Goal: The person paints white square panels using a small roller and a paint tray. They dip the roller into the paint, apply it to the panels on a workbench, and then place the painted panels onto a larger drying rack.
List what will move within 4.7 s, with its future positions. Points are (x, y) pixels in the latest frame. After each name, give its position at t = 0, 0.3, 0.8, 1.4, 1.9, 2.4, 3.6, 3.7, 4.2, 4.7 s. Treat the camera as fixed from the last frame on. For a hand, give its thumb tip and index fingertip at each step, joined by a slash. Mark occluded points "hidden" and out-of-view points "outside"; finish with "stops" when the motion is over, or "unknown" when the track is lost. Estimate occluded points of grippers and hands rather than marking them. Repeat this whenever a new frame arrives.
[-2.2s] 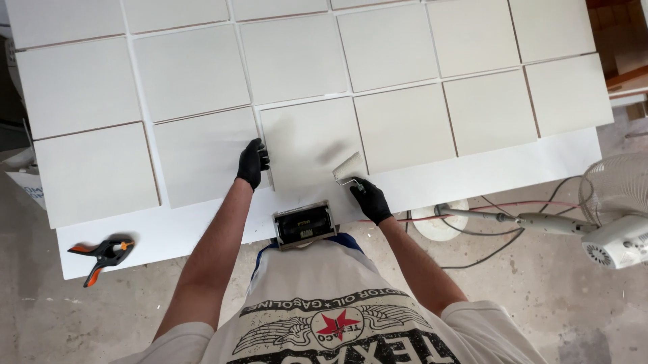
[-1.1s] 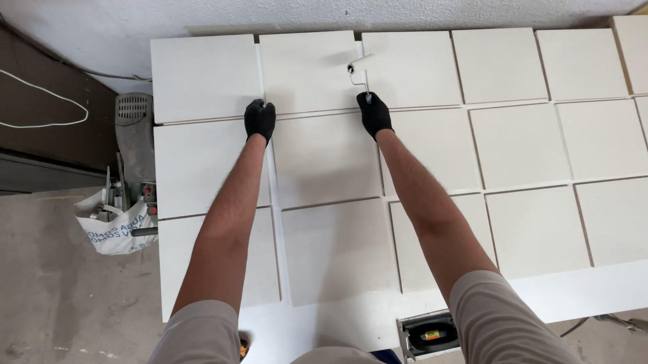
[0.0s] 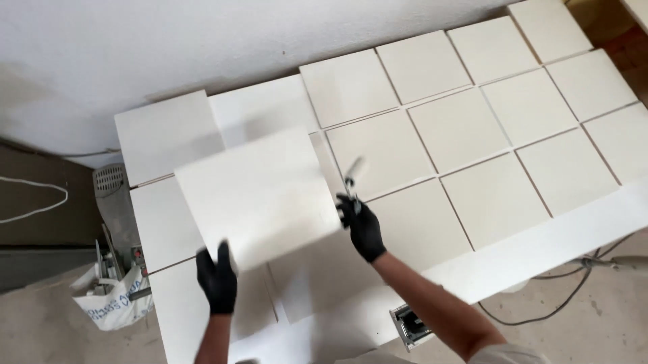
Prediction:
small paint roller: (351, 180) (529, 327) outside outside outside outside outside outside outside outside
white square panel: (259, 197) (410, 299) outside outside outside outside outside outside outside outside
left hand: (226, 237)/(217, 243) (355, 329)/(344, 324) outside outside outside outside outside outside outside outside
right hand: (348, 199)/(340, 193) (503, 348)/(491, 334) outside outside outside outside outside outside outside outside

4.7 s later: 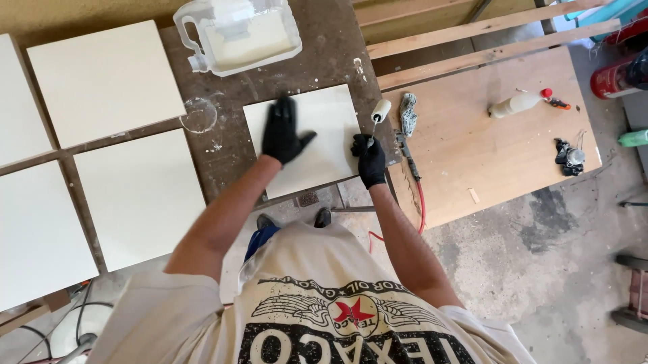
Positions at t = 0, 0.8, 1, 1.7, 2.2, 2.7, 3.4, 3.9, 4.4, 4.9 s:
small paint roller: (379, 117) (400, 121) (369, 67) (351, 64) (241, 22) (235, 29) (238, 35) (238, 34) (238, 36) (235, 27)
left hand: (315, 136)/(295, 100) (365, 165)/(363, 134) (369, 165)/(364, 131) (248, 132)/(228, 117) (201, 57)/(186, 48) (199, 54)/(188, 45) (202, 55)/(194, 49) stops
right hand: (360, 134)/(357, 134) (363, 129)/(369, 125) (350, 95)/(345, 101) (337, 90)/(336, 97) (259, 35)/(258, 28) (247, 36)/(248, 31) (251, 40)/(252, 38) (253, 40)/(254, 36) (251, 37)/(253, 37) (249, 36)/(249, 35)

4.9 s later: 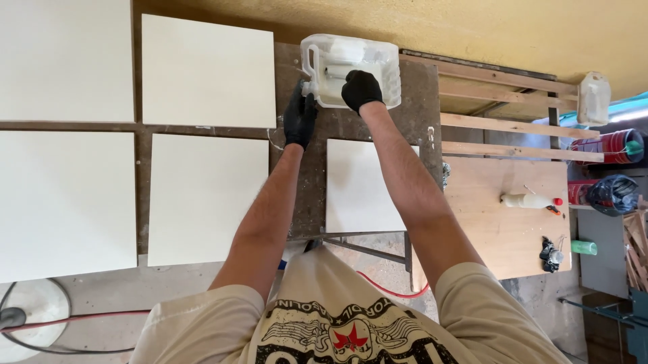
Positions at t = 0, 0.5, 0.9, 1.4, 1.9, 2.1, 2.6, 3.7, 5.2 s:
small paint roller: (337, 73) (348, 57) (404, 169) (363, 168) (353, 170) (415, 190) (412, 192) (406, 211) (381, 223)
left hand: (308, 91)/(298, 80) (309, 94)/(299, 82) (299, 93)/(294, 84) (306, 128)/(302, 118) (311, 130)/(309, 122) stops
right hand: (348, 85)/(345, 82) (362, 77)/(359, 69) (423, 176)/(421, 170) (383, 172)/(380, 168) (376, 176)/(372, 172) (428, 192)/(423, 190) (426, 193)/(420, 193) (423, 214)/(417, 211) (410, 228)/(400, 225)

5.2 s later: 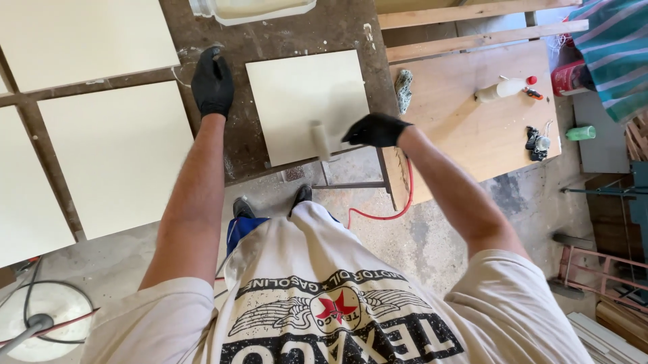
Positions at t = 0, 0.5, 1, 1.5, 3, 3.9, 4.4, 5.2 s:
small paint roller: (323, 143) (302, 147) (349, 74) (340, 73) (343, 63) (294, 153) (277, 110) (283, 157)
right hand: (353, 139)/(345, 140) (335, 144)/(324, 145) (366, 71)/(366, 75) (349, 65)/(353, 68) (351, 56)/(365, 62) (310, 188)/(306, 169) (286, 142)/(285, 129) (292, 180)/(290, 163)

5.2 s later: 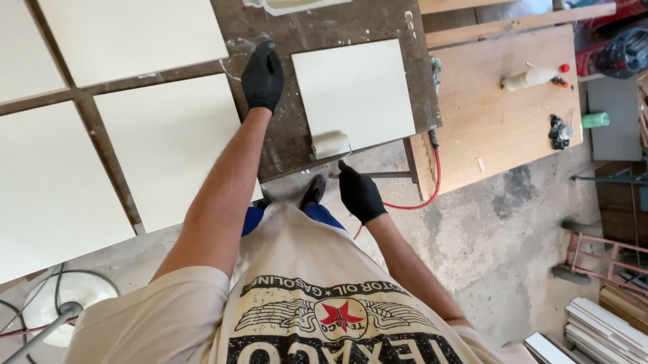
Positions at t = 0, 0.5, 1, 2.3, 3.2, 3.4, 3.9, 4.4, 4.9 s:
small paint roller: (331, 146) (327, 135) (315, 88) outside (332, 136) (326, 119) (326, 120) (320, 98) (312, 55)
left hand: (270, 48)/(270, 40) (268, 49)/(269, 39) (257, 37)/(252, 25) (267, 27)/outside (259, 30)/(233, 7) (262, 46)/(249, 25) stops
right hand: (340, 168)/(337, 151) (339, 162)/(335, 143) (326, 113)/(323, 100) outside (343, 165)/(338, 146) (337, 147)/(333, 133) (337, 147)/(332, 131) (328, 126)/(325, 113) (319, 86)/(315, 73)

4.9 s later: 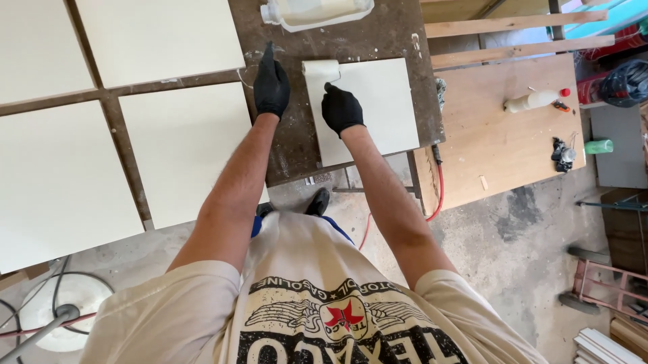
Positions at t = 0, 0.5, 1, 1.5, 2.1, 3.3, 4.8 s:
small paint roller: (322, 71) (320, 66) (337, 155) (333, 146) (333, 155) (338, 152) (339, 152)
right hand: (328, 99)/(324, 88) (327, 101)/(324, 89) (346, 185)/(342, 168) (343, 178)/(338, 160) (343, 180)/(337, 164) (349, 182)/(343, 163) (370, 149)/(360, 148)

